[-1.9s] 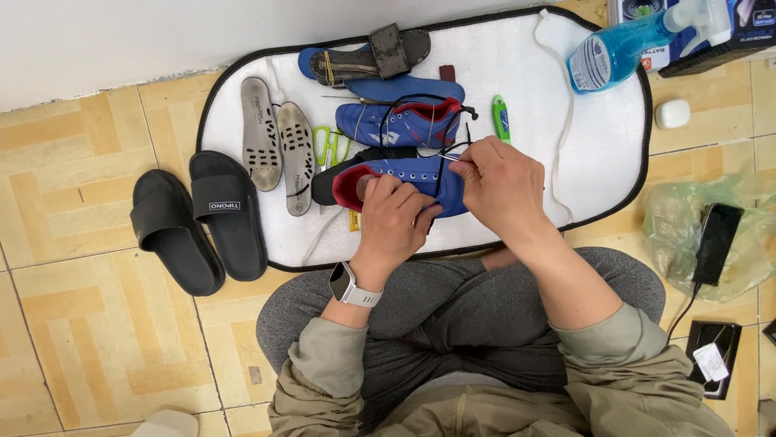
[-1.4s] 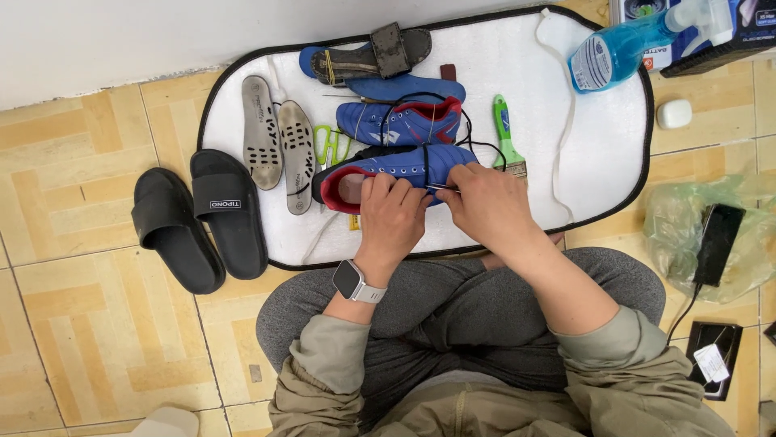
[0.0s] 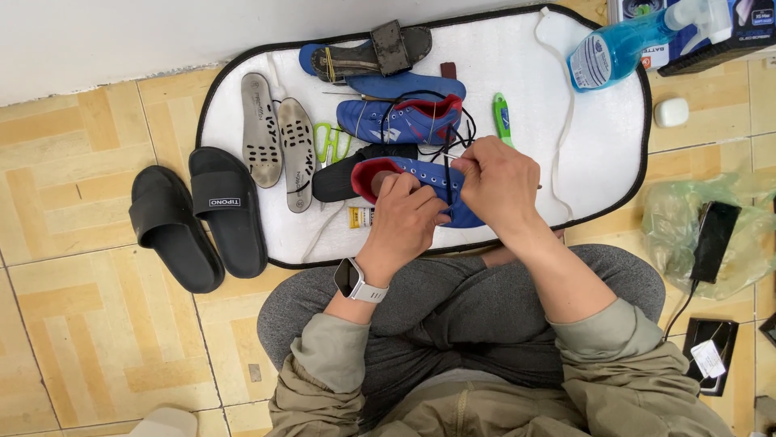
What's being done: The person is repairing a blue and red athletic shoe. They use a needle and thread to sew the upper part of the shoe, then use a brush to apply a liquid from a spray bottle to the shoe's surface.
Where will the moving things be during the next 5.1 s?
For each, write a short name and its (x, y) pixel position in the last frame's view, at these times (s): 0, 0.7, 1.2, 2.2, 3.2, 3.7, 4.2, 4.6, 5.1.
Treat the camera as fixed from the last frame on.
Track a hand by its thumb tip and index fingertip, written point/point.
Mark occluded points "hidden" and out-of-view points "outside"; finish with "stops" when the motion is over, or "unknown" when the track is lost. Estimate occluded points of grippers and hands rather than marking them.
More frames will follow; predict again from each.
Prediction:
blue and red athletic shoe: (418, 186) (392, 156) (368, 158) (412, 188) (397, 186) (370, 174) (382, 183) (393, 186) (397, 190)
black shoelace: (450, 158) (478, 126) (478, 122) (504, 125) (480, 128) (524, 66) (553, 83) (497, 84) (497, 84)
metal tweezers: (452, 158) (531, 128) (536, 120) (477, 154) (608, 132) stops
left hand: (453, 209)/(443, 211) (395, 174)/(383, 177) (374, 176)/(348, 152) (391, 170)/(411, 164) (405, 171)/(403, 157) (352, 160)/(373, 135) (338, 164)/(396, 142) (350, 166)/(411, 149) (363, 162)/(400, 154)
right hand: (454, 159)/(469, 164) (536, 135)/(539, 132) (504, 127)/(517, 126) (423, 171)/(436, 172) (508, 132)/(509, 123) (577, 54)/(583, 64) (579, 82)/(585, 95) (586, 58)/outside (418, 232)/(401, 156)

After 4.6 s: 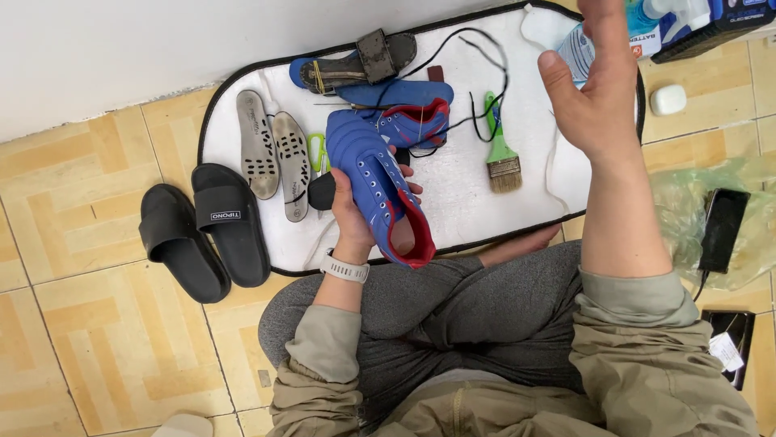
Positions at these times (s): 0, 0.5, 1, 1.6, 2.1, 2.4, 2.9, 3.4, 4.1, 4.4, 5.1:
blue and red athletic shoe: (377, 188) (382, 192) (371, 193) (382, 187) (385, 194) (404, 201) (413, 212) (403, 206) (395, 204) (400, 200) (407, 200)
green-handled paintbrush: (498, 144) (498, 144) (498, 144) (498, 141) (552, 154) (506, 141) (493, 130) (537, 113) (504, 137) (445, 221) (461, 216)
left hand: (333, 171)/(394, 151) (347, 167)/(384, 157) (335, 163)/(375, 149) (341, 169)/(403, 152) (328, 172)/(411, 156) (369, 165)/(428, 172) (384, 180)/(428, 168) (370, 172)/(428, 184) (356, 166)/(433, 198) (360, 161)/(407, 173) (391, 150)/(409, 159)
right hand: (549, 51)/outside (405, 232)/(379, 159) (401, 211)/(386, 193) (499, 134)/(515, 112) (535, 166)/(557, 167) (464, 159)/(475, 138) (461, 135)/(470, 123) (510, 112)/(516, 100) (470, 136)/(481, 125) (424, 237)/(420, 232) (444, 243)/(440, 235)

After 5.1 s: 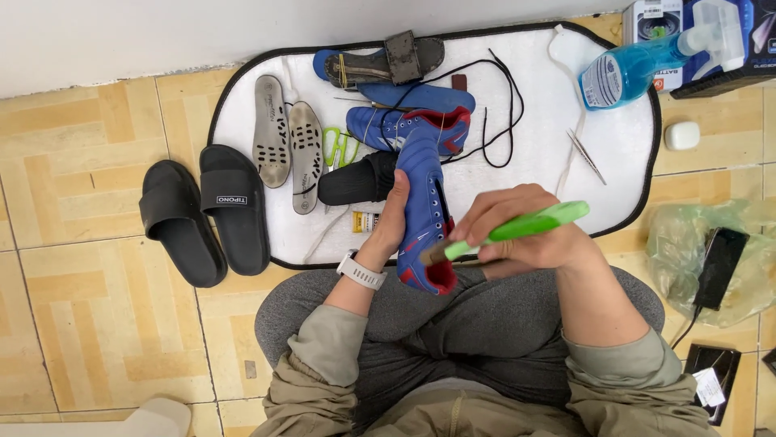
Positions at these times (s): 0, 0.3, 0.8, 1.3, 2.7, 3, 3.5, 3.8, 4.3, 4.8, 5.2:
blue and red athletic shoe: (423, 206) (436, 217) (436, 206) (426, 203) (432, 193) (436, 198) (436, 197) (438, 200) (442, 202) (439, 199) (436, 197)
green-handled paintbrush: (503, 232) (535, 175) (598, 146) (529, 159) (575, 136) stops
blue spray bottle: (633, 70) (633, 70) (633, 70) (633, 70) (545, 204) (554, 226) (555, 216) (559, 214) (573, 208) (676, 81) (686, 80)
left hand: (417, 155)/(428, 165) (441, 237)/(440, 184) (452, 224)/(429, 166) (434, 230)/(433, 171) (408, 202)/(452, 180) (413, 204)/(452, 187) (414, 203)/(456, 188) (410, 202)/(459, 193) (413, 201)/(463, 198) (413, 200)/(464, 194) (406, 187)/(463, 196)
right hand: (471, 255)/(467, 247) (492, 177)/(501, 168) (542, 140)/(549, 137) (526, 144)/(541, 145) (510, 199)/(509, 124) (479, 229)/(479, 202) (489, 196)/(481, 182) (494, 198)/(482, 182) (502, 181)/(490, 168) (647, 57)/(682, 40) (621, 150)/(656, 144)

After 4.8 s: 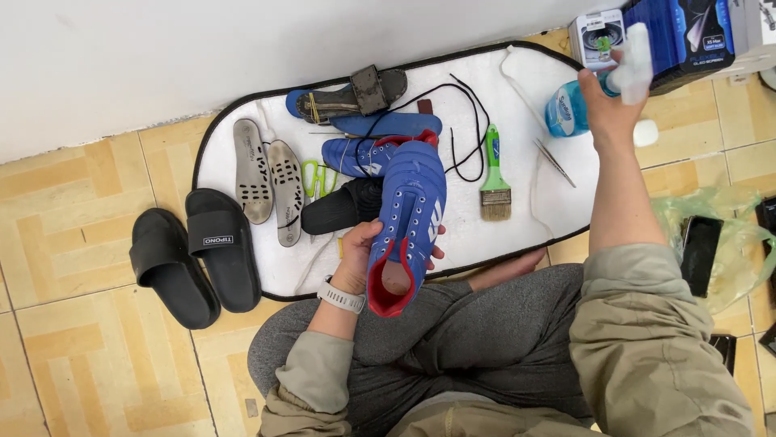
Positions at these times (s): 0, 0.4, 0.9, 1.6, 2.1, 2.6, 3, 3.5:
blue and red athletic shoe: (407, 223) (404, 222) (399, 218) (395, 211) (400, 216) (391, 209) (389, 180) (398, 211)
green-handled paintbrush: (493, 174) (493, 174) (489, 164) (479, 175) (440, 225) (513, 194) (527, 209) (533, 179)
left hand: (381, 227)/(432, 215) (374, 217)/(430, 218) (371, 214)/(425, 212) (391, 214)/(405, 188) (388, 223)/(399, 195) (391, 231)/(392, 194) (385, 193)/(390, 164) (397, 228)/(400, 197)
right hand: (586, 70)/(614, 52) (584, 154)/(616, 145) (497, 187)/(510, 177) (450, 160)/(477, 156) (395, 211)/(412, 207) (439, 150)/(465, 148) (454, 159)/(487, 158) (448, 134)/(465, 136)

